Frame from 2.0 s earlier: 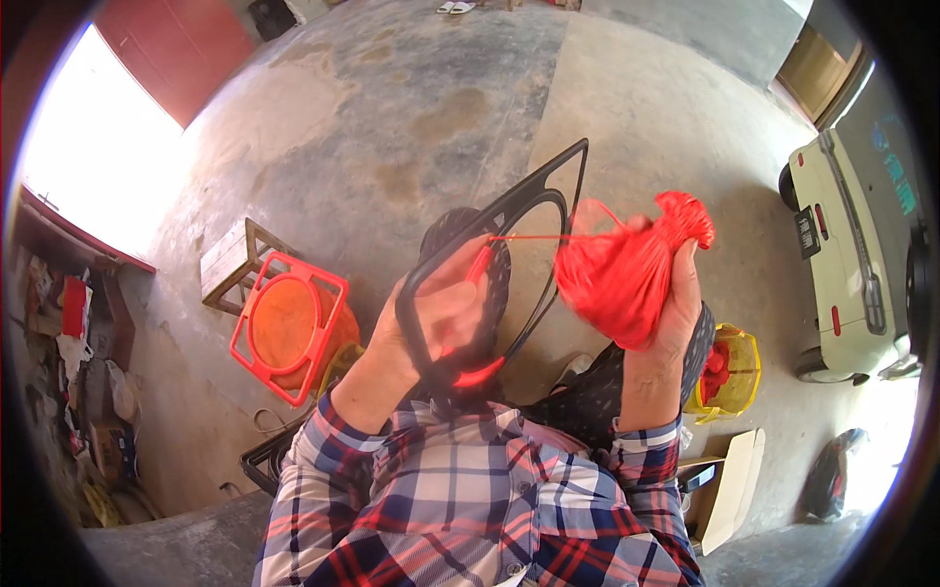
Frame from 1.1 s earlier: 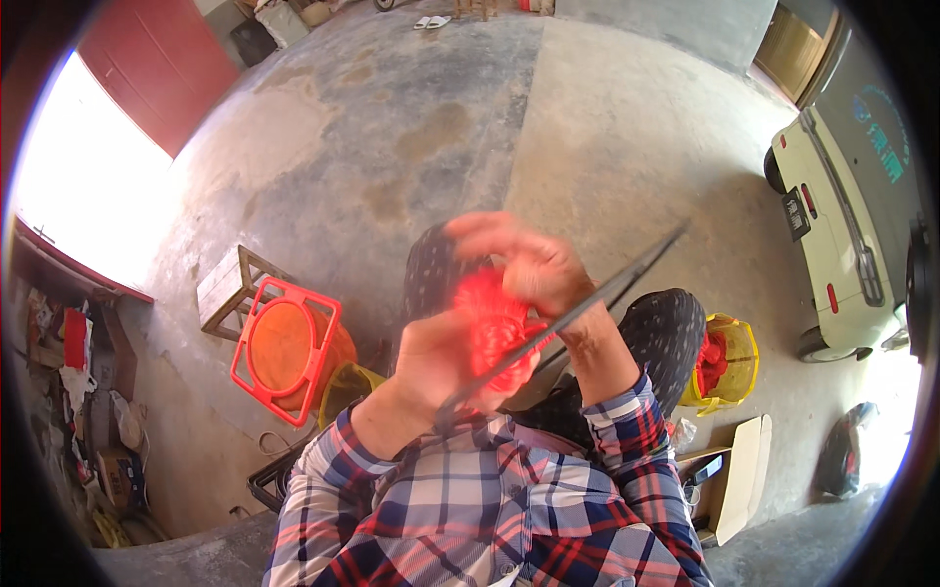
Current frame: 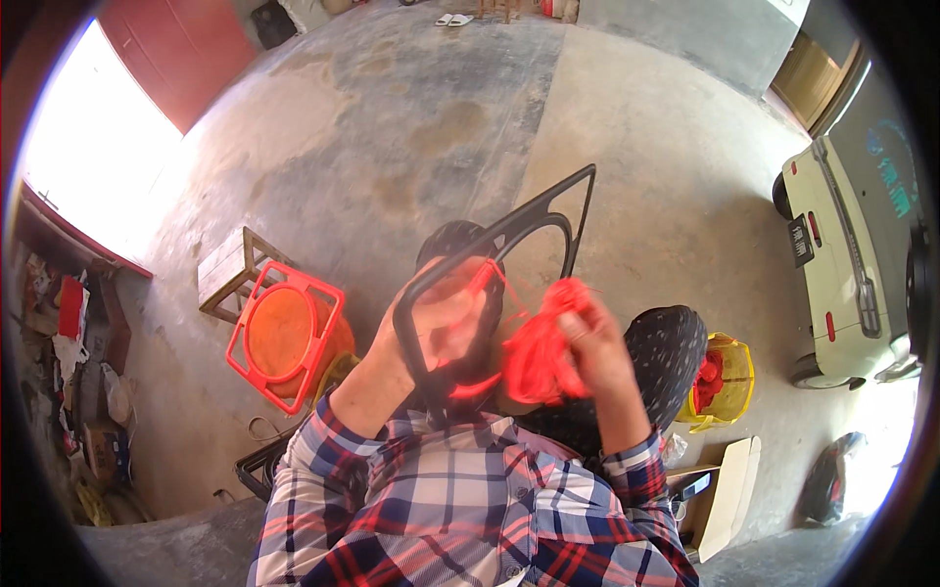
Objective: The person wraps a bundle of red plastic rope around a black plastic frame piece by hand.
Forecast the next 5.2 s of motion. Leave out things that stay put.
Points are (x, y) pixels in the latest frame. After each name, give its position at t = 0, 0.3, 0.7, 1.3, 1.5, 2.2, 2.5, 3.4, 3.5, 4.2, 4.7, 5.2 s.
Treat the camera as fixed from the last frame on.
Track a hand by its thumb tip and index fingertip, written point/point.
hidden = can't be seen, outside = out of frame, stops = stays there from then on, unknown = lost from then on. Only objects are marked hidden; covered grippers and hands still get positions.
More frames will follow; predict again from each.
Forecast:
black plastic frame: (492, 288) (511, 284) (570, 344) (493, 294) (471, 286) (549, 315) (559, 327) (523, 295) (505, 295) (489, 283) (538, 310) (478, 286)
bundle of red plastic rope: (548, 349) (513, 305) (522, 337) (580, 270) (710, 230) (526, 266) (500, 318) (566, 325) (668, 299) (510, 316) (485, 308) (634, 285)
left hand: (460, 284)/(481, 265) (486, 300)/(513, 284) (488, 293)/(529, 304) (475, 312)/(492, 277) (444, 290)/(456, 242) (475, 303)/(538, 322) (481, 322)/(511, 311) (493, 347)/(507, 278) (475, 352)/(492, 280) (460, 291)/(490, 266) (465, 327)/(513, 305) (461, 302)/(468, 241)
right hand: (570, 309)/(563, 286) (516, 265)/(513, 247) (529, 332)/(499, 319) (641, 267)/(632, 233) (737, 260)/(719, 225) (529, 252)/(516, 226) (523, 259)/(499, 236) (670, 335)/(618, 285) (739, 253)/(700, 226) (500, 300)/(506, 282) (527, 258)/(512, 240) (699, 264)/(663, 223)

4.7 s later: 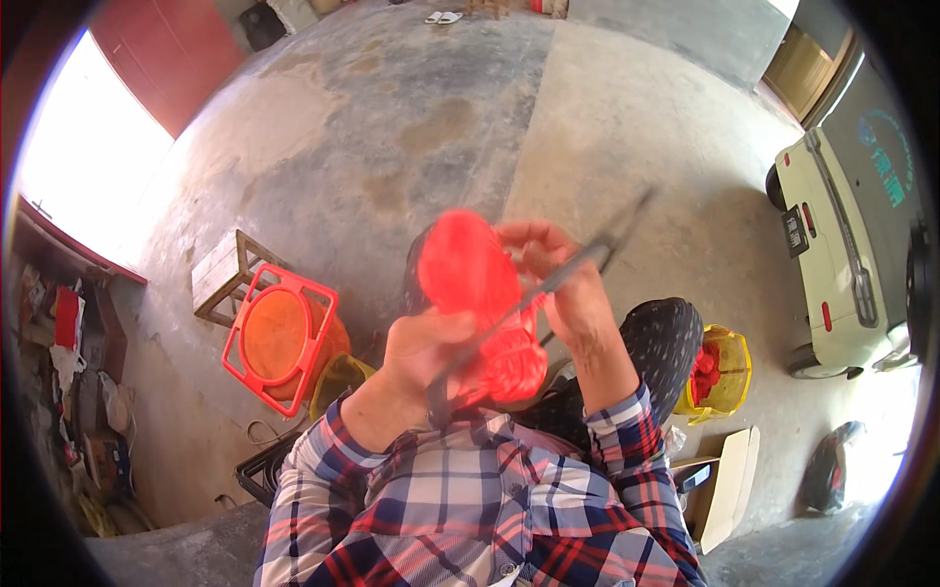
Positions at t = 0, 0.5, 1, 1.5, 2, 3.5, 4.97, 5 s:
black plastic frame: (532, 305) (471, 283) (497, 283) (543, 310) (494, 283) (538, 303) (473, 283) (471, 282)
bundle of red plastic rope: (479, 305) (627, 278) (509, 319) (490, 310) (570, 280) (511, 261) (493, 336) (496, 328)
left hand: (459, 324)/(506, 301) (455, 299)/(460, 238) (467, 285)/(502, 272) (469, 311)/(514, 295) (476, 321)/(489, 257) (504, 325)/(525, 296) (434, 294)/(468, 270) (436, 298)/(475, 278)
right hand: (519, 254)/(504, 236) (692, 257)/(655, 216) (497, 287)/(500, 273) (511, 262)/(497, 232) (641, 284)/(617, 229) (536, 237)/(500, 223) (527, 317)/(531, 282) (518, 316)/(521, 282)

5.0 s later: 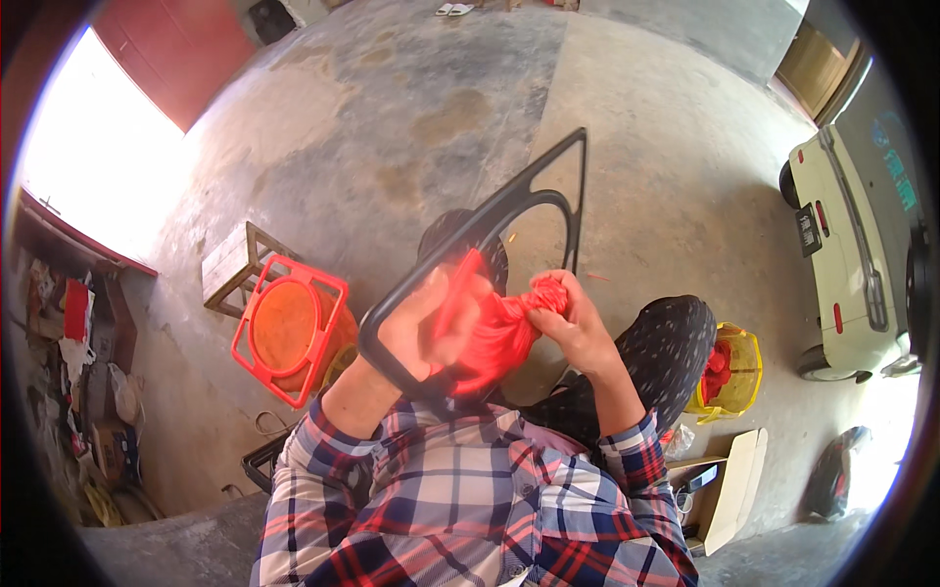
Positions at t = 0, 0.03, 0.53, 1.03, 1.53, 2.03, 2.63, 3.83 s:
black plastic frame: (482, 276) (480, 275) (581, 322) (505, 283) (513, 282) (490, 278) (448, 274) (572, 325)
bundle of red plastic rope: (502, 330) (506, 322) (508, 305) (453, 260) (481, 277) (567, 299) (545, 358) (512, 321)
left hand: (442, 287)/(477, 262) (444, 291)/(484, 271) (462, 258)/(555, 281) (427, 261)/(496, 257) (427, 291)/(467, 271) (461, 282)/(477, 237) (378, 257)/(432, 256) (486, 320)/(553, 306)
right hand: (537, 311)/(541, 275) (529, 310)/(532, 275) (518, 280)/(484, 250) (503, 318)/(517, 261) (518, 327)/(539, 274) (660, 259)/(606, 235) (529, 332)/(547, 325) (531, 250)/(514, 223)

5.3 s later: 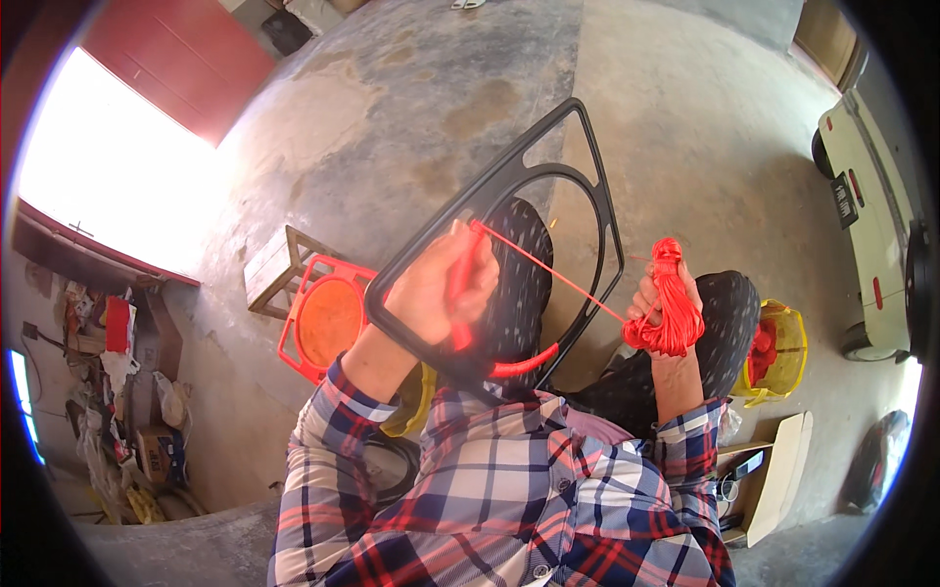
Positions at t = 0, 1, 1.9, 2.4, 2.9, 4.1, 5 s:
black plastic frame: (511, 264) (577, 272) (553, 261) (498, 256) (534, 260) (526, 258) (603, 260)
bundle of red plastic rope: (667, 305) (567, 261) (532, 275) (658, 295) (563, 295) (586, 296) (639, 248)
left hand: (457, 220)/(492, 253) (540, 284)/(570, 272) (540, 282)/(542, 244) (443, 248)/(459, 216) (503, 282)/(526, 239) (454, 239)/(504, 215) (511, 337)/(537, 298)
right hand: (683, 263)/(656, 267) (579, 219)/(561, 202) (586, 302)/(593, 233) (674, 262)/(651, 256) (547, 259)/(550, 244) (651, 271)/(652, 231) (695, 207)/(629, 171)

